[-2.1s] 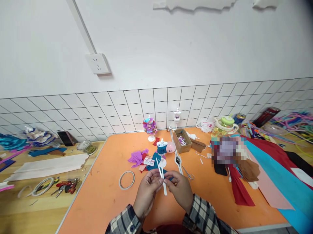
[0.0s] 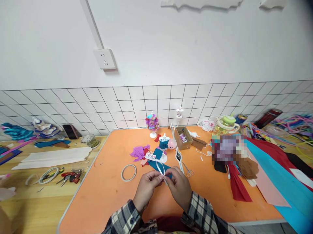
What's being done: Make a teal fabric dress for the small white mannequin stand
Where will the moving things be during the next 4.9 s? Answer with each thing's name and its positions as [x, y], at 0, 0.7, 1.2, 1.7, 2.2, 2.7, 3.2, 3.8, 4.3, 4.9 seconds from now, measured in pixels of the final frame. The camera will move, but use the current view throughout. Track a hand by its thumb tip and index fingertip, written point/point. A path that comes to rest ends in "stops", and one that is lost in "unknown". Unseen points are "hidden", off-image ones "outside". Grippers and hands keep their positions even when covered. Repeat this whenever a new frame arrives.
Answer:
right hand: [166, 177]/[166, 174] [167, 179]/[166, 181] [166, 175]/[165, 170] [164, 176]/[166, 179] [164, 175]/[165, 177] [165, 176]/[166, 177] [168, 178]/[166, 178] [166, 176]/[167, 178] [166, 176]/[165, 178] [165, 179]/[166, 181]

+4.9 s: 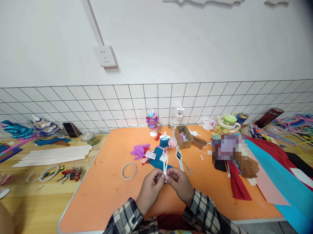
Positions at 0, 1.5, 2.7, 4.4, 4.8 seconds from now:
white tape strip: [165, 168] [162, 170] [144, 166] [148, 167] [153, 169]
left hand: [167, 175]/[166, 179] [167, 178]/[164, 178] [143, 170]/[144, 168] [149, 172]/[148, 172] [150, 171]/[152, 178]
right hand: [166, 177]/[166, 179] [164, 177]/[166, 180] [182, 160]/[187, 164] [182, 162]/[189, 160] [178, 162]/[180, 164]

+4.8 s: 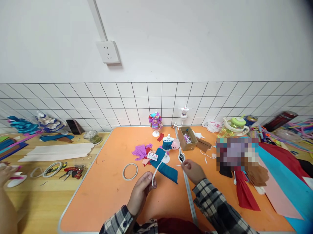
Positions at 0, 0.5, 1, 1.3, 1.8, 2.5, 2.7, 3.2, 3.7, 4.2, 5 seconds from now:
white tape strip: [156, 173] [163, 182] [167, 183] [180, 182] [169, 183] [172, 190] [171, 193] [170, 190] [168, 187] [165, 198] [165, 193]
left hand: [152, 175]/[154, 183] [163, 186]/[162, 193] [157, 181]/[156, 185] [163, 189]/[164, 190] [175, 187]/[173, 188] [169, 193]/[171, 194] [169, 195]/[169, 195] [168, 193]/[169, 187] [165, 187]/[167, 191] [166, 191]/[166, 195] [165, 187]/[167, 190]
right hand: [181, 166]/[183, 167] [165, 173]/[164, 174] [169, 179]/[168, 167] [182, 181]/[178, 170] [176, 192]/[173, 180] [174, 190]/[175, 193] [174, 193]/[174, 193] [173, 191]/[173, 191] [172, 189]/[168, 189] [188, 170]/[183, 164] [188, 167]/[189, 164]

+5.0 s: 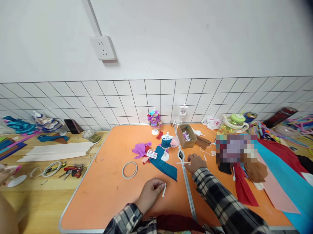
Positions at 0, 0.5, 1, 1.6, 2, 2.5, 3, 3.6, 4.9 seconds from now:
white tape strip: [164, 190] [172, 178] hidden hidden hidden [169, 191] [172, 190] [173, 196] [167, 189]
long teal fabric strip: [164, 167] [164, 167] [164, 167] [163, 176] [165, 176] [166, 177] [167, 175] stops
left hand: [164, 184]/[166, 187] [169, 187]/[173, 177] [166, 183]/[169, 177] [163, 198]/[167, 188] [161, 189]/[165, 185] [165, 189]/[165, 187] [164, 185]/[165, 184] [165, 185]/[166, 180] [166, 190]/[166, 179]
right hand: [187, 164]/[188, 161] [171, 182]/[170, 182] [183, 182]/[184, 164] [174, 189]/[171, 171] [173, 194]/[167, 175] [171, 188]/[171, 190] [176, 190]/[174, 190] [177, 196]/[174, 195] [170, 186]/[172, 187]

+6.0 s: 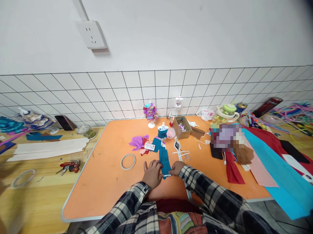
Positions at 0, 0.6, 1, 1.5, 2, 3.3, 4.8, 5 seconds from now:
white tape strip: [167, 175] [166, 176] [167, 175] [163, 173] [167, 175] [163, 166] hidden hidden
left hand: [162, 174]/[163, 168] [161, 175]/[163, 168] [160, 175]/[163, 168] [156, 165]/[159, 172] [161, 166]/[164, 174] [165, 166]/[166, 171] [163, 168]/[164, 174] [162, 169]/[163, 175]
right hand: [170, 174]/[173, 175] [171, 176]/[172, 174] [172, 170]/[174, 170] [168, 172]/[169, 172] [170, 175]/[173, 173] [166, 166]/[164, 167] [167, 169]/[164, 170] [166, 170]/[162, 171]

